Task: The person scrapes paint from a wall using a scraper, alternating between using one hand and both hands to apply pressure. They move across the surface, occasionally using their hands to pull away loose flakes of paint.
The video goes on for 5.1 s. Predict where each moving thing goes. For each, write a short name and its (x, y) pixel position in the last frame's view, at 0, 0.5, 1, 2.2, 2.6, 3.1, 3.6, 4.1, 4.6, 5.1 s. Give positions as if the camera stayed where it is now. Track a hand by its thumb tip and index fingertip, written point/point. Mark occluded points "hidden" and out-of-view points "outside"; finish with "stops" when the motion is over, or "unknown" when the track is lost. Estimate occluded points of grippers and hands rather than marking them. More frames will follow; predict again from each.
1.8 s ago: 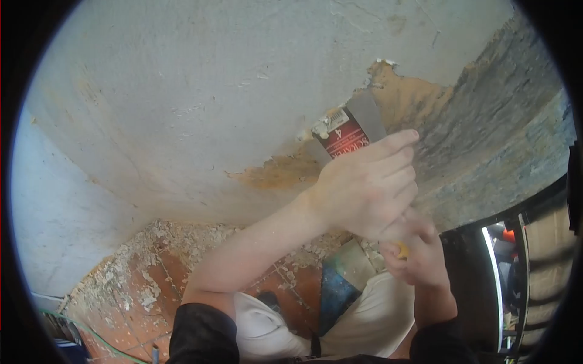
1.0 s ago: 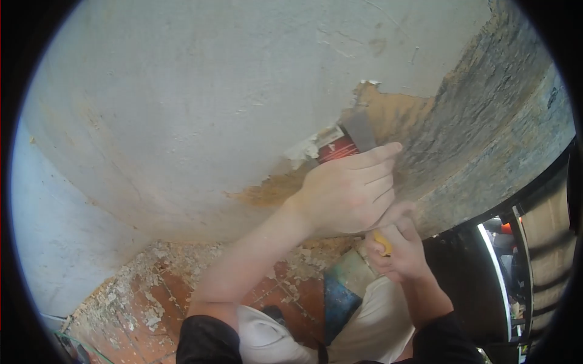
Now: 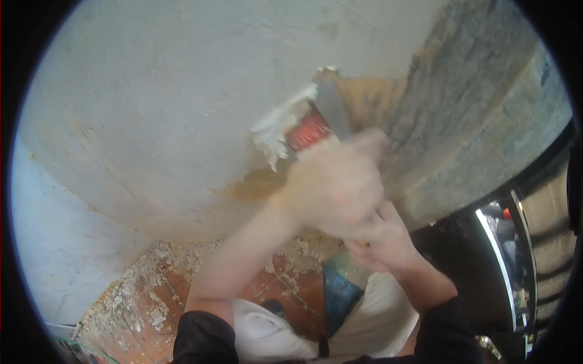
metal paint scraper with yellow handle: (322, 136) (320, 133) (353, 189) (338, 217) (327, 204) (397, 102) (287, 121) (301, 190) (361, 193) (337, 172)
left hand: (397, 211)/(364, 180) (403, 237)/(385, 176) (359, 208)/(346, 135) (392, 270)/(389, 261) (296, 273)/(295, 269) (309, 250)/(306, 247) (307, 256)/(309, 253) (314, 261)/(317, 259) (359, 262)/(371, 259) (377, 215)/(387, 199)
right hand: (358, 213)/(350, 220) (365, 207)/(349, 201) (362, 202)/(339, 193) (362, 224)/(358, 217) (360, 215)/(357, 201) (491, 67)/(489, 27) (318, 62)/(334, 18) (309, 174)/(324, 143) (400, 181)/(410, 178) (403, 204)/(405, 203)

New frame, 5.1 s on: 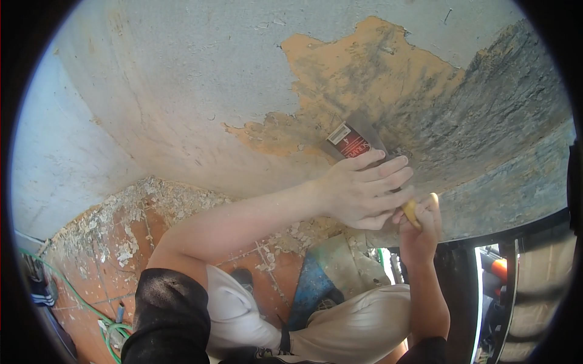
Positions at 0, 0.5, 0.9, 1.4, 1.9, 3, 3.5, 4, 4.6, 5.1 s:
metal paint scraper with yellow handle: (363, 150) (351, 155) (341, 154) (336, 153) (337, 153) (330, 151) (328, 149) (333, 151) (342, 155) (338, 159)
left hand: (389, 209)/(407, 194) (386, 205)/(373, 200) (384, 197)/(367, 192) (378, 198)/(359, 194) (383, 197)/(365, 194) (377, 194)/(359, 191) (377, 188)/(358, 188) (380, 191)/(360, 189) (388, 191)/(371, 192) (384, 197)/(371, 195)
right hand: (418, 206)/(420, 207) (383, 215)/(372, 211) (382, 209)/(374, 213) (369, 217)/(366, 226) (371, 211)/(370, 223) (370, 210)/(365, 218) (369, 206)/(364, 213) (371, 208)/(365, 215) (386, 204)/(379, 209) (386, 209)/(379, 212)

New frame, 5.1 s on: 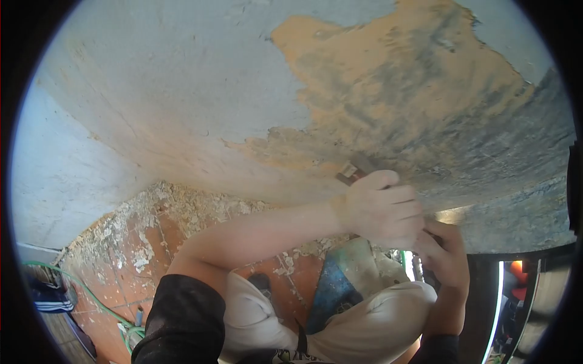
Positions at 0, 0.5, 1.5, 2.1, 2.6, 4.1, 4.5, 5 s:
metal paint scraper with yellow handle: (362, 174) (353, 174) (350, 174) (353, 168) (348, 168) (351, 170) (344, 169) (332, 166)
left hand: (414, 222)/(400, 220) (408, 226)/(395, 222) (403, 229)/(387, 224) (412, 211)/(392, 213) (413, 210)/(389, 214) (412, 213)/(389, 215) (406, 209)/(384, 212) (396, 203)/(376, 207)
right hand: (415, 234)/(406, 235) (407, 233)/(398, 235) (397, 242)/(392, 251) (403, 238)/(401, 249) (402, 239)/(397, 245) (397, 240)/(399, 253) (394, 236)/(398, 249) (386, 232)/(385, 240)

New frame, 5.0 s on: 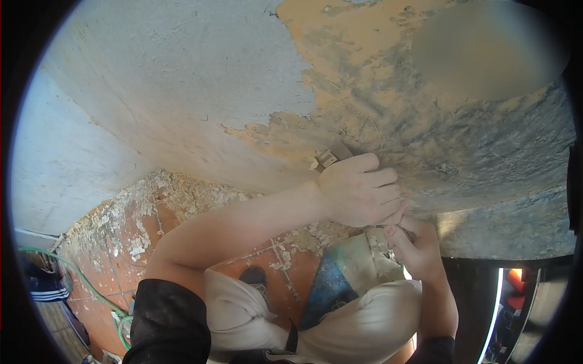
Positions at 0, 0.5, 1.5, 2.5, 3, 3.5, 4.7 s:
metal paint scraper with yellow handle: (335, 158) (319, 157) (326, 157) (283, 147) (296, 144) (288, 140) (329, 147)
left hand: (400, 200)/(379, 204) (386, 193)/(364, 199) (393, 201)/(370, 204) (348, 187)/(327, 189) (363, 192)/(338, 192) (356, 186)/(330, 190) (385, 200)/(365, 196)
right hand: (388, 231)/(387, 239) (375, 227)/(380, 237) (381, 230)/(378, 232) (343, 218)/(341, 222) (352, 220)/(342, 221) (345, 217)/(342, 227) (374, 218)/(372, 226)

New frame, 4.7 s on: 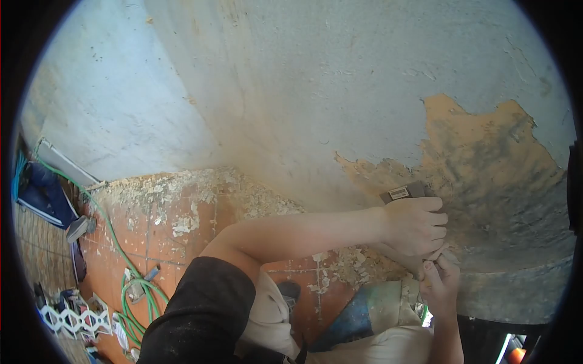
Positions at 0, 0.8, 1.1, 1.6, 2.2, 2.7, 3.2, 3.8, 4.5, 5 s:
metal paint scraper with yellow handle: (408, 195) (402, 236) (447, 293) (436, 221) (434, 204) (433, 206) (433, 205) (432, 211) (420, 202) (411, 190)
left hand: (440, 246)/(426, 240) (427, 275)/(412, 268) (456, 282)/(463, 273) (438, 254)/(455, 260) (444, 235)/(449, 241) (443, 228)/(447, 238) (441, 229)/(446, 233) (438, 234)/(439, 237) (430, 224)/(436, 231) (429, 218)/(447, 221)
right hand: (426, 260)/(423, 266) (416, 303)/(412, 293) (442, 298)/(440, 272) (435, 285)/(430, 264) (435, 266)/(425, 256) (426, 268)/(415, 257) (427, 260)/(417, 254) (421, 261)/(413, 260) (405, 257)/(398, 251) (406, 247)/(401, 236)

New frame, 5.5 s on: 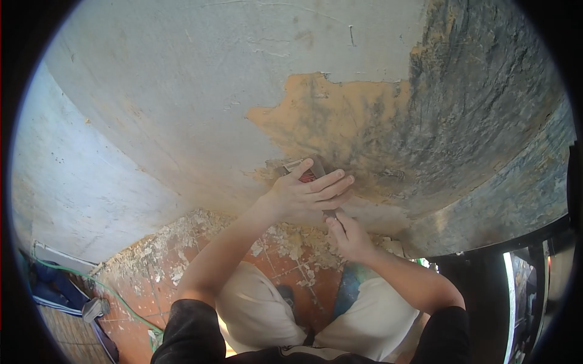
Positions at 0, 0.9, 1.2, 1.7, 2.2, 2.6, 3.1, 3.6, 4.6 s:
metal paint scraper with yellow handle: (308, 176) (305, 173) (305, 176) (312, 177) (309, 173) (309, 173) (293, 165) (264, 150) (304, 175)
left hand: (338, 197)/(348, 191) (322, 193)/(327, 192) (315, 190)/(322, 191) (319, 193)/(325, 193) (319, 186)/(324, 186) (317, 184)/(323, 185) (306, 184)/(315, 184) (284, 171)/(298, 169) (319, 197)/(329, 194)
right hand: (328, 220)/(324, 214) (319, 222)/(317, 215) (319, 218)/(315, 220) (321, 215)/(317, 221) (320, 214)/(318, 218) (319, 213)/(318, 211) (309, 210)/(305, 215) (287, 203)/(287, 203) (320, 225)/(324, 232)

